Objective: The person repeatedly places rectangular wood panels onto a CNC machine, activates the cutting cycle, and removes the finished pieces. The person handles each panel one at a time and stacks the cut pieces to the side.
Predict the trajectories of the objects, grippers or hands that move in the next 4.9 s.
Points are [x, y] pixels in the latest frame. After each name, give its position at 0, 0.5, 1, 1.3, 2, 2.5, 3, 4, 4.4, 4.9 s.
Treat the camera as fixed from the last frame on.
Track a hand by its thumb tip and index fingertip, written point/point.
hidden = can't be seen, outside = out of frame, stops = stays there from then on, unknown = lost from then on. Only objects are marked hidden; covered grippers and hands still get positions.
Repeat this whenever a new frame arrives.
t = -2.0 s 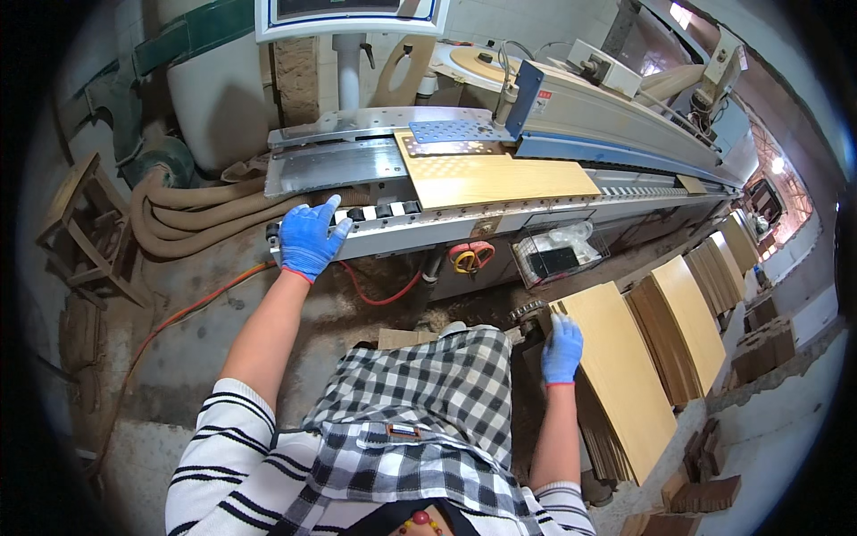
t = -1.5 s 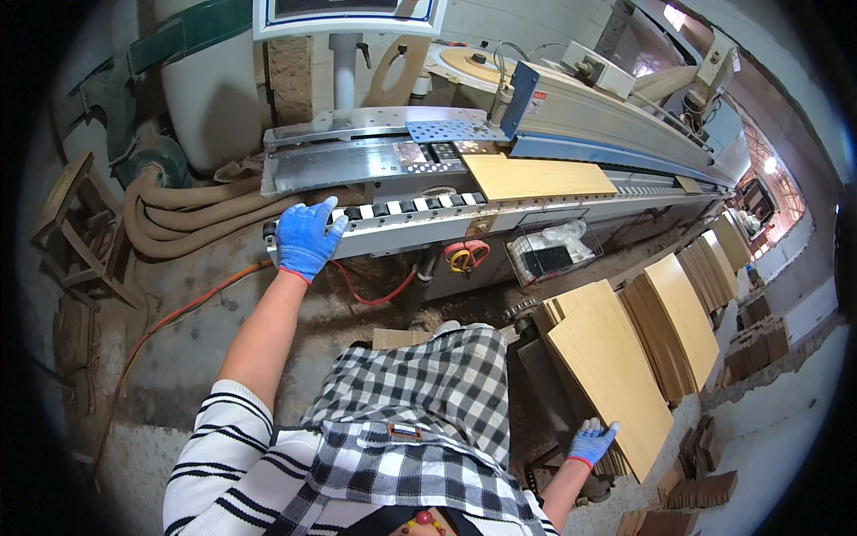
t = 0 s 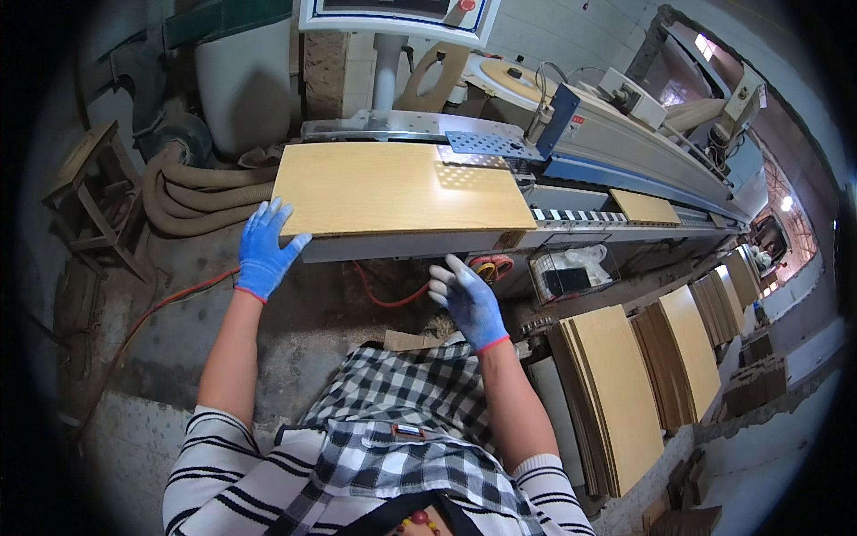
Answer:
light wood rectangular panel: [406, 188] [425, 185] [464, 194] [466, 195] [475, 194] [700, 222] stops
light wood rectangular panel: [620, 389] [620, 389] [620, 389] [620, 389] [620, 389] [623, 389] [619, 395] [575, 368] [454, 252] [406, 187]
left hand: [301, 238]/[286, 207] [310, 227]/[288, 198] [285, 229]/[277, 205] [286, 228]/[277, 204] [316, 223]/[303, 199] [374, 225]/[358, 197] [372, 223]/[359, 201] [373, 253]/[365, 211] [363, 317]/[350, 267] [322, 235]/[304, 202]
right hand: [463, 272]/[450, 258] [468, 379]/[468, 363] [467, 381]/[469, 364] [467, 382]/[469, 365] [468, 379]/[469, 365] [562, 333]/[570, 315] [550, 365]/[557, 349] [580, 436]/[576, 421] [486, 309]/[473, 298] [466, 284]/[452, 268]

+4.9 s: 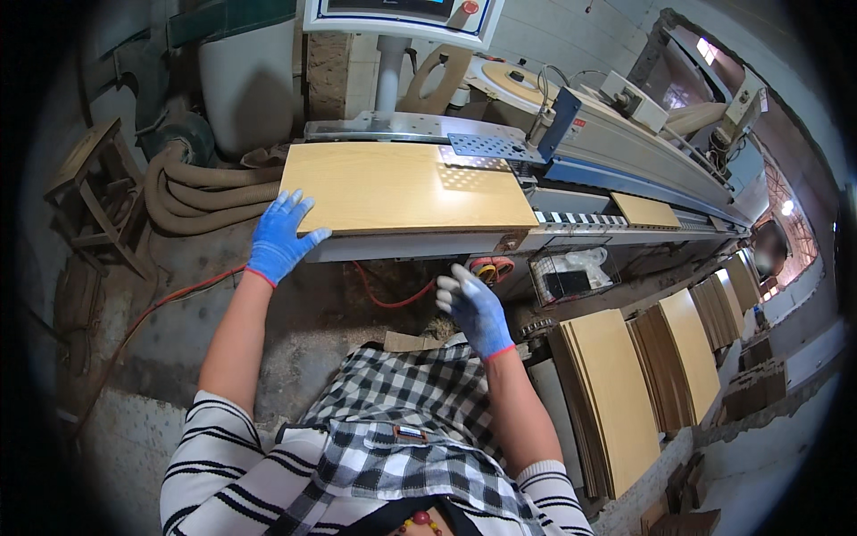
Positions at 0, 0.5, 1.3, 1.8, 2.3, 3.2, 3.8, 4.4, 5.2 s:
light wood rectangular panel: [408, 188] [426, 184] [451, 187] [467, 190] [707, 226] stops
light wood rectangular panel: [617, 393] [617, 393] [617, 393] [617, 393] [617, 393] [610, 404] [597, 400] [478, 264] [410, 181]
left hand: [324, 234]/[306, 201] [321, 225]/[301, 195] [290, 227]/[284, 201] [304, 224]/[296, 197] [378, 222]/[363, 191] [378, 221]/[367, 201] [374, 223]/[367, 203] [377, 323]/[371, 274] [326, 225]/[308, 195]
right hand: [466, 284]/[453, 268] [466, 376]/[468, 358] unknown

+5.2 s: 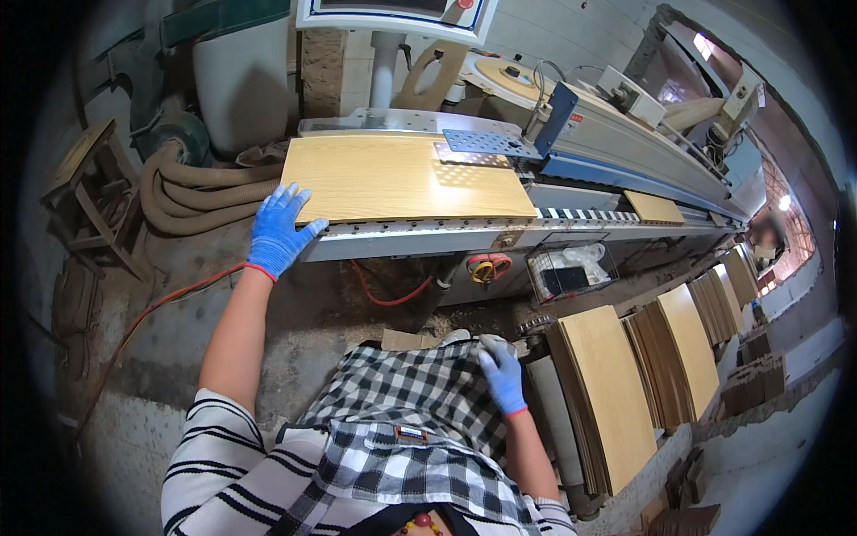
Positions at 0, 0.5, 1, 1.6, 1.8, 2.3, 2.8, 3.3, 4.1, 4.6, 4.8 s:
light wood rectangular panel: [406, 178] [425, 183] [435, 186] [465, 192] [482, 189] [693, 222] stops
light wood rectangular panel: [612, 391] [612, 391] [612, 391] [612, 391] [612, 391] [614, 390] [608, 400] [604, 399] [476, 266] [402, 192] [404, 178]
left hand: [322, 223]/[303, 193] [296, 224]/[284, 198] [287, 224]/[279, 202] [305, 221]/[295, 197] [339, 220]/[325, 194] [379, 222]/[365, 196] [377, 222]/[364, 198] [377, 222]/[366, 201] [384, 330]/[376, 275] [317, 246]/[298, 212] [321, 224]/[302, 193]
right hand: [480, 353]/[482, 338] [464, 379]/[466, 363] [464, 380]/[466, 363] [465, 378]/[465, 363] [483, 369]/[482, 357] [556, 332]/[560, 312] [538, 384]/[544, 370] [604, 443]/[586, 439] [504, 331]/[496, 316] [459, 275]/[441, 258] [475, 332]/[470, 318]

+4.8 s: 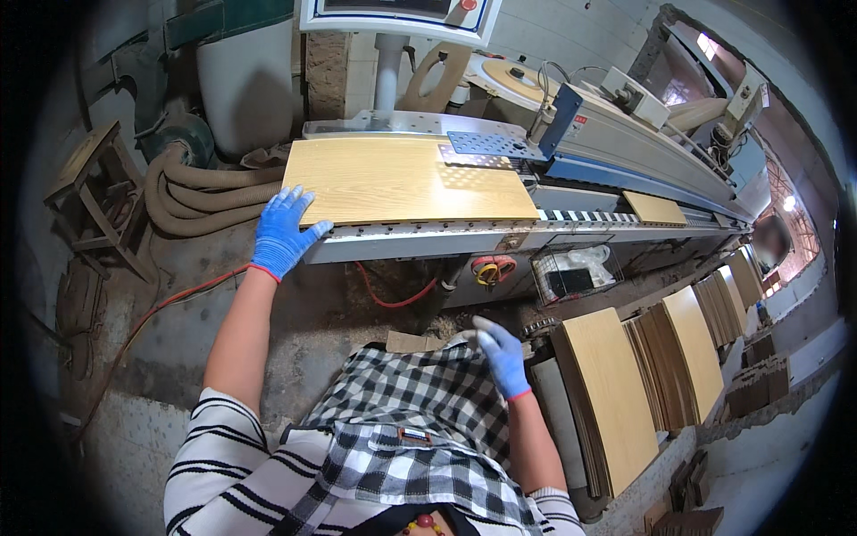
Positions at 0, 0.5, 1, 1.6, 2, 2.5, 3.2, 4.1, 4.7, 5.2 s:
light wood rectangular panel: [408, 181] [429, 185] [431, 188] [442, 190] [474, 189] [707, 225] stops
light wood rectangular panel: [613, 393] [613, 393] [613, 393] [613, 393] [613, 393] [617, 393] [608, 403] [528, 311] [402, 201] [436, 196]
left hand: [326, 227]/[307, 196] [305, 226]/[290, 199] [290, 227]/[282, 203] [302, 225]/[292, 198] [360, 223]/[347, 192] [373, 224]/[364, 197] [373, 224]/[362, 202] [408, 333]/[408, 274] [309, 252]/[294, 220] [300, 225]/[291, 200]
right hand: [479, 334]/[474, 321] [469, 374]/[469, 361] [468, 376]/[469, 361] [470, 373]/[470, 360] [530, 351]/[534, 339] [557, 345]/[558, 326] [606, 451]/[591, 445] [556, 383]/[553, 368] [439, 259]/[428, 255] [432, 362]/[374, 301]

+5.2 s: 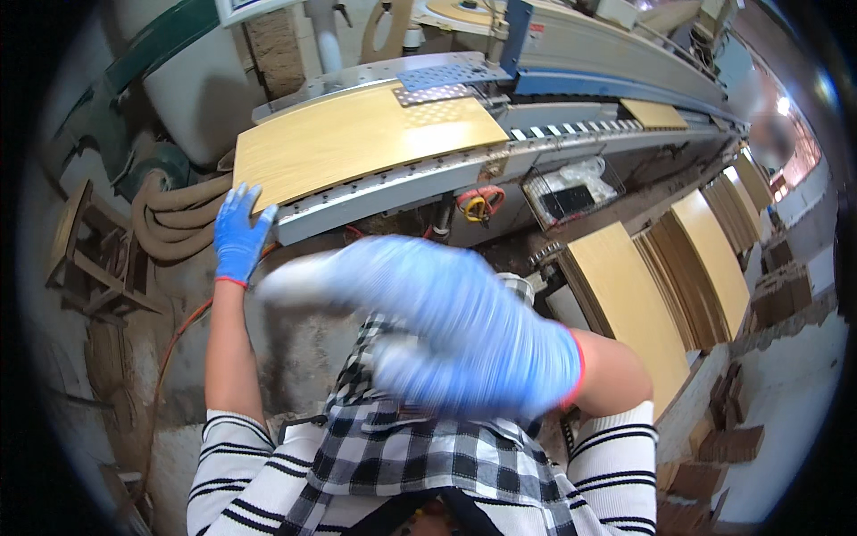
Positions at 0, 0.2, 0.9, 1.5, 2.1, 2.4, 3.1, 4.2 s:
light wood rectangular panel: [364, 138] [375, 141] [380, 138] [388, 117] [460, 93] stops
light wood rectangular panel: [632, 308] [632, 308] [632, 308] [632, 308] [643, 317] [635, 321] [619, 327] [370, 167]
left hand: [268, 212]/[253, 190] [253, 216]/[236, 196] [251, 212]/[234, 195] [287, 202]/[259, 179] [332, 190]/[320, 164] [332, 188]/[320, 167] [331, 187]/[320, 171] [293, 252]/[274, 221]
right hand: [378, 332]/[288, 276] [227, 471]/[150, 402] [363, 436]/[244, 328] [544, 309]/[546, 287] [570, 262]/[566, 242] [553, 296]/[557, 274] [620, 381]/[610, 374] [449, 203]/[438, 197]

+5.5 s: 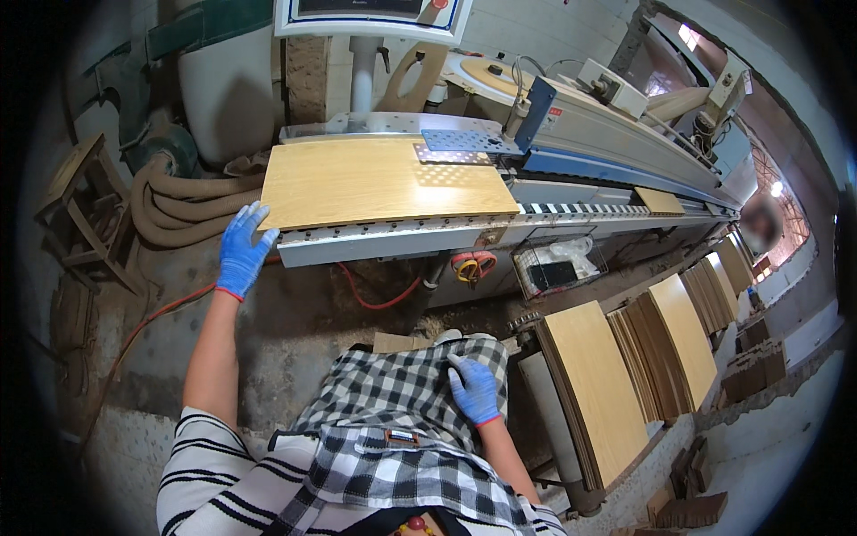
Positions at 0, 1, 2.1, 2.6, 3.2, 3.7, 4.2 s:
light wood rectangular panel: [388, 181] [426, 181] [612, 196] stops
light wood rectangular panel: [599, 387] [599, 387] [592, 395] [584, 398] [518, 312] [383, 210] [378, 180]
left hand: [272, 234]/[264, 209] [311, 229]/[296, 200] [343, 224]/[339, 205] [343, 224]/[338, 208] [376, 302]/[373, 245] [290, 266]/[278, 235] [298, 229]/[279, 203]
right hand: [451, 371]/[452, 358] [458, 367]/[458, 355] [543, 398]/[534, 399] [579, 447]/[570, 439] [554, 391]/[551, 376] [448, 260]/[433, 251] [465, 365]/[467, 350]

